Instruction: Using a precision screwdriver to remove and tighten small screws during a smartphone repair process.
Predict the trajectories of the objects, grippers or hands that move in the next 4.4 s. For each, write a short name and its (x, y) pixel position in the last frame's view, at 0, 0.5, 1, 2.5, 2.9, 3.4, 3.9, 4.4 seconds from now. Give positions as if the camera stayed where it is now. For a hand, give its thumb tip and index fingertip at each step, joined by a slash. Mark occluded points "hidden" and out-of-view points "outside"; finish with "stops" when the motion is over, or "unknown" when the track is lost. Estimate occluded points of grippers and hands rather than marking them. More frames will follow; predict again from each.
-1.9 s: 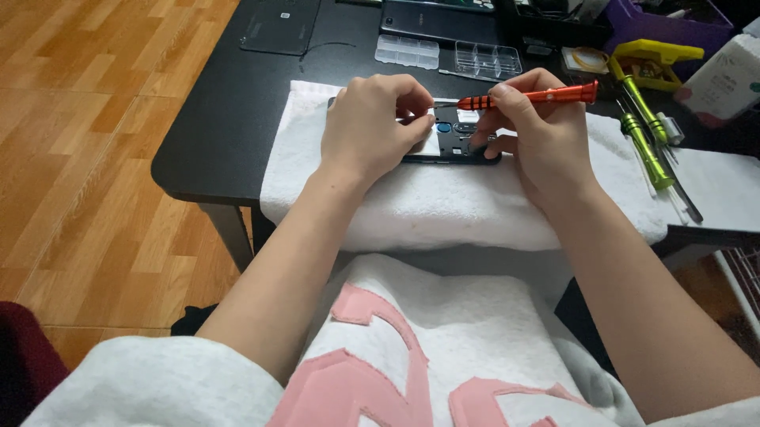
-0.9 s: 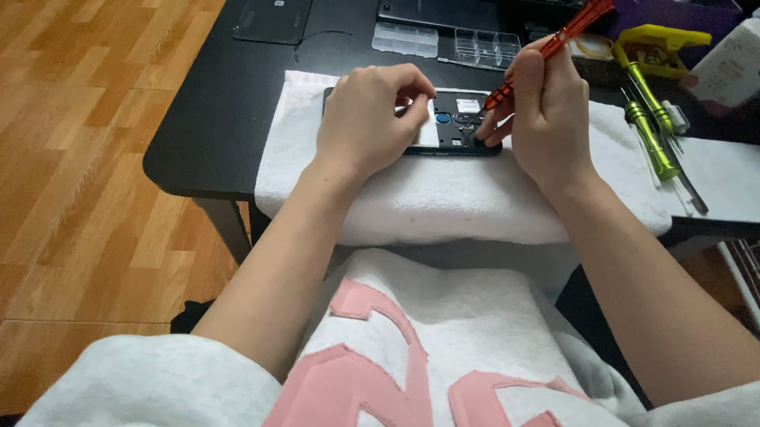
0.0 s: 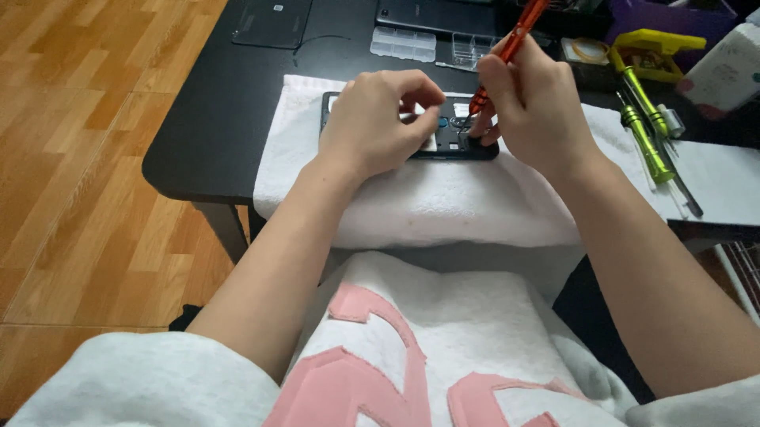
red precision screwdriver: (508, 51) (486, 48) (488, 47) (486, 54) (474, 48) (477, 56) (485, 48) (488, 58)
left hand: (432, 111)/(441, 110) (471, 111)/(479, 96) (466, 102)/(475, 122) (472, 121)/(455, 133) (463, 118)/(460, 124) (465, 115)/(471, 102) (461, 114)/(472, 118) (468, 107)/(479, 88)
right hand: (483, 60)/(486, 75) (448, 53)/(496, 90) (470, 68)/(453, 71) (468, 53)/(458, 78) (459, 63)/(461, 78) (443, 73)/(481, 86) (469, 63)/(466, 70) (452, 73)/(493, 82)

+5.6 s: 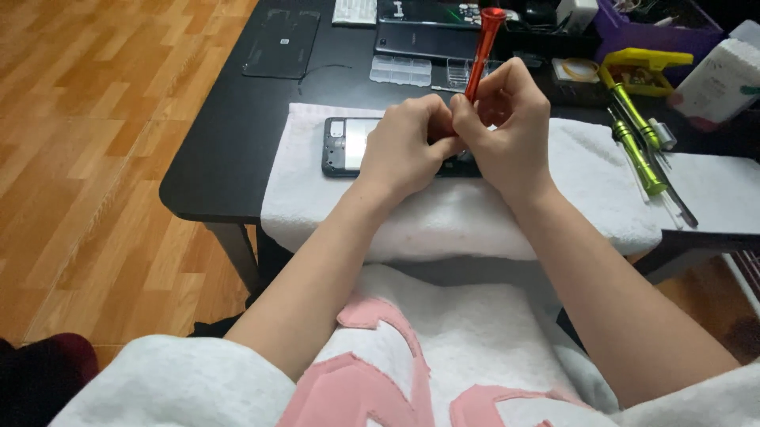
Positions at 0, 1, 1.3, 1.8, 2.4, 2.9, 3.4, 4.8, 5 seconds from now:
red precision screwdriver: (476, 77) (458, 83) (468, 85) (472, 80) (479, 83) (482, 81) (554, 48) (510, 69) (512, 69)
left hand: (463, 139)/(447, 140) (458, 141)/(453, 142) (455, 142)/(456, 140) (465, 147)/(470, 106) (464, 142)/(468, 137) (458, 147)/(469, 136) (418, 106)/(446, 81) (402, 114)/(417, 113) (402, 114)/(417, 112)
right hand: (455, 97)/(481, 103) (433, 104)/(458, 104) (436, 103)/(465, 101) (459, 99)/(454, 87) (450, 97)/(484, 113) (451, 90)/(485, 116) (530, 38)/(530, 49) (495, 68)/(486, 66) (495, 66)/(489, 65)

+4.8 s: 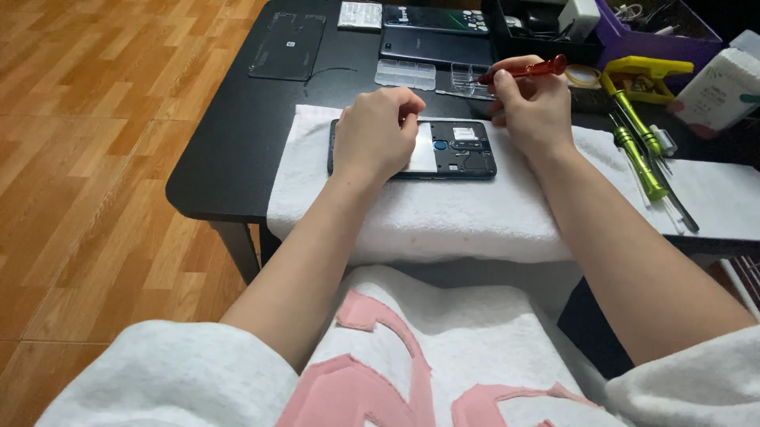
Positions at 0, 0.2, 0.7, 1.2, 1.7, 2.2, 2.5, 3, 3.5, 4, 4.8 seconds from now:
red precision screwdriver: (515, 74) (517, 73) (520, 72) (536, 66) (515, 74) (513, 74) (510, 75) (511, 76) (508, 77) (557, 65) (557, 78)
left hand: (408, 115)/(422, 114) (408, 115)/(422, 113) (408, 116)/(422, 115) (416, 114)/(423, 116) (434, 117)/(436, 111) (428, 110)/(433, 123) (428, 107)/(435, 119) (432, 106)/(433, 122) (430, 109)/(432, 125) (394, 85)/(413, 95) (245, 69)/(304, 36)
right hand: (500, 72)/(492, 70) (501, 70)/(494, 69) (501, 69)/(496, 67) (521, 59)/(518, 62) (499, 69)/(492, 83) (499, 70)/(493, 80) (497, 69)/(491, 82) (497, 69)/(490, 82) (494, 71)/(488, 84) (555, 51)/(538, 73) (552, 65)/(546, 80)

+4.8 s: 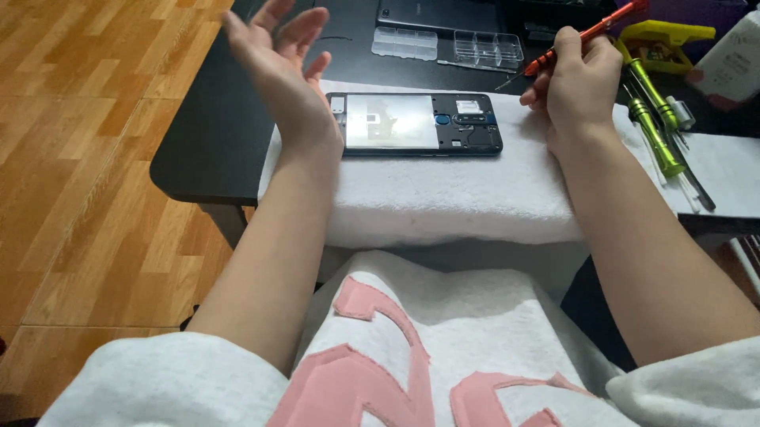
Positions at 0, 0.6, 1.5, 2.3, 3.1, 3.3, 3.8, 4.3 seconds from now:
red precision screwdriver: (570, 46) (569, 41) (379, 30) (346, 16) (324, 7) (329, 16) (326, 14) (322, 22)
left hand: (227, 37)/(293, 0) (206, 61)/(235, 33) (314, 99)/(313, 84) (314, 101)/(317, 83) (339, 70)/(330, 58) (341, 63)/(331, 61) (325, 65)/(342, 79) (330, 69)/(333, 72)
right hand: (566, 32)/(559, 49) (560, 26)/(550, 53) (367, 26)/(366, 36) (334, 25)/(340, 35) (304, 31)/(306, 29) (305, 29)/(322, 31) (319, 37)/(318, 34) (297, 38)/(302, 22)

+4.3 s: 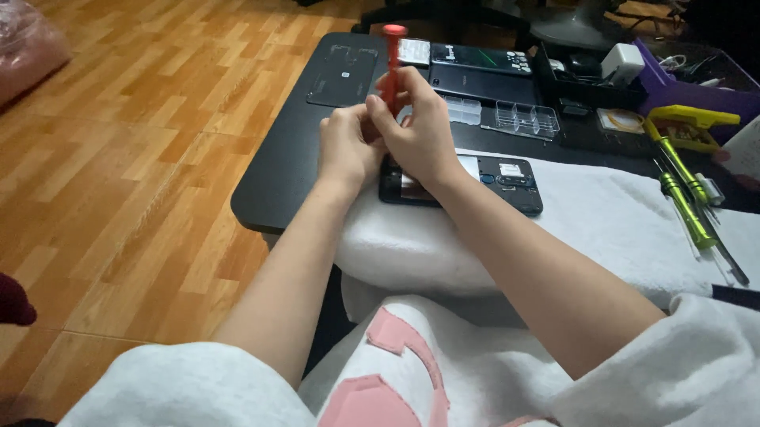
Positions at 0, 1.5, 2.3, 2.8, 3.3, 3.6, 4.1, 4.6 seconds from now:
left hand: (391, 126)/(393, 128) (386, 136)/(396, 130) (391, 139)/(392, 140) (391, 134)/(398, 114) (391, 138)/(397, 134) (393, 137)/(397, 134) (390, 134)/(393, 103) (398, 133)/(396, 125)
right hand: (371, 101)/(377, 89) (380, 100)/(375, 88) (388, 97)/(375, 78) (378, 96)/(374, 94) (377, 99)/(377, 91) (378, 101)/(370, 97) (373, 96)/(396, 109) (381, 94)/(385, 81)

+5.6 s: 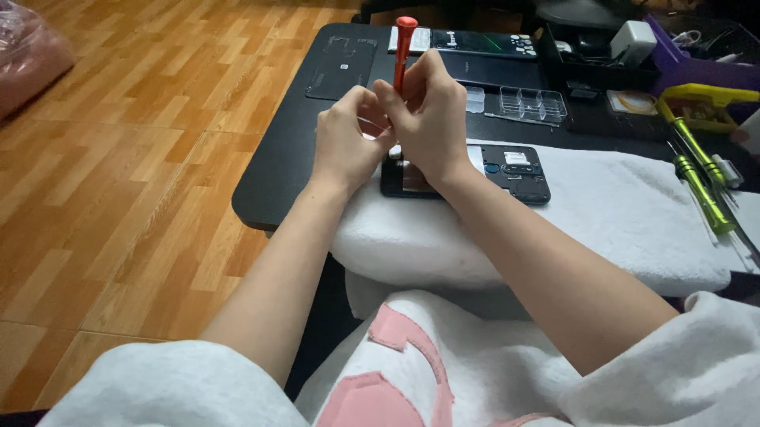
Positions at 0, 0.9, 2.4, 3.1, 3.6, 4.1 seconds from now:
red precision screwdriver: (399, 79) (389, 77) (403, 77) (581, 86) (564, 90) (562, 91)
left hand: (403, 126)/(389, 115) (393, 112)/(404, 105) (395, 133)/(389, 138) (383, 135)/(397, 135) stops
right hand: (375, 82)/(406, 91) (389, 85)/(372, 67) (384, 77)/(405, 93) (563, 73)/(567, 85) (545, 80)/(549, 87) (545, 82)/(546, 89)

